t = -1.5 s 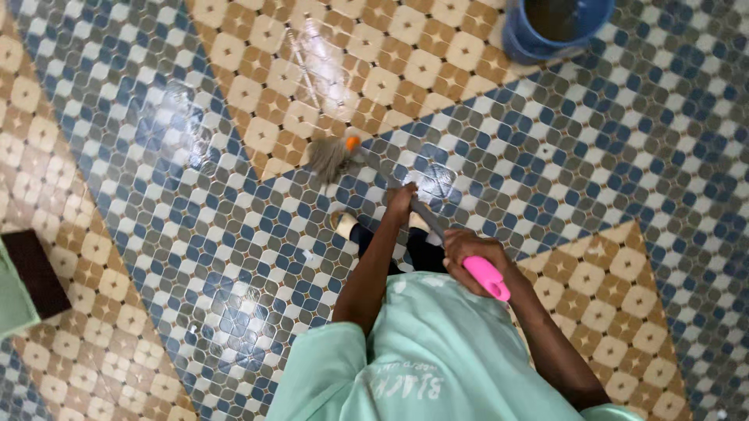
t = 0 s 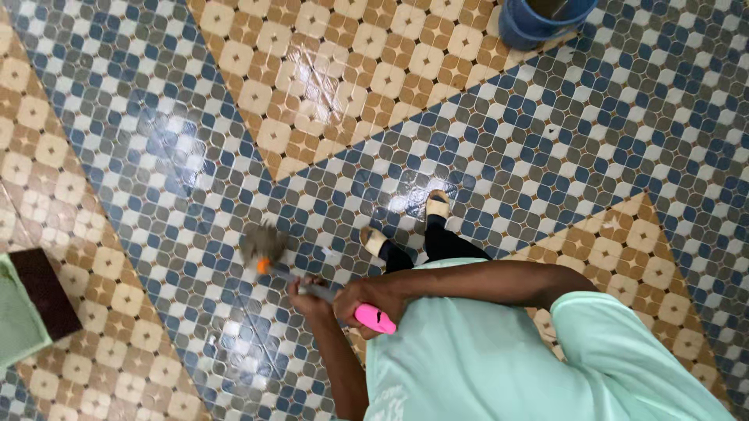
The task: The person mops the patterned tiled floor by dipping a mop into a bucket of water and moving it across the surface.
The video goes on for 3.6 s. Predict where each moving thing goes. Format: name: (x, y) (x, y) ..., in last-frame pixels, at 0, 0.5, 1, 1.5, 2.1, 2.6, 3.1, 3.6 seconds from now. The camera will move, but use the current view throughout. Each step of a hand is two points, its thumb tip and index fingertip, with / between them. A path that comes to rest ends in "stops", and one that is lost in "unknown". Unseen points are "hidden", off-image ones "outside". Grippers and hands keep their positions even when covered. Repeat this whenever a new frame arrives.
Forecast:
string mop with pink-tipped gray handle: (310, 288) (346, 277) (456, 212) (547, 195) (445, 248) (367, 329) (399, 313) (532, 281)
left hand: (296, 276)/(301, 278) (337, 254)/(340, 260) (434, 192)/(435, 197) (534, 187)/(530, 190) (442, 221)/(447, 227) (352, 287)/(355, 292) (381, 272)/(380, 276) (496, 242)/(498, 245)
right hand: (366, 340)/(369, 325) (385, 332)/(394, 317) (523, 281)/(534, 275) (567, 273)/(585, 265) (471, 337)/(474, 326) (430, 404)/(436, 391) (468, 380)/(474, 367) (615, 367)/(630, 363)

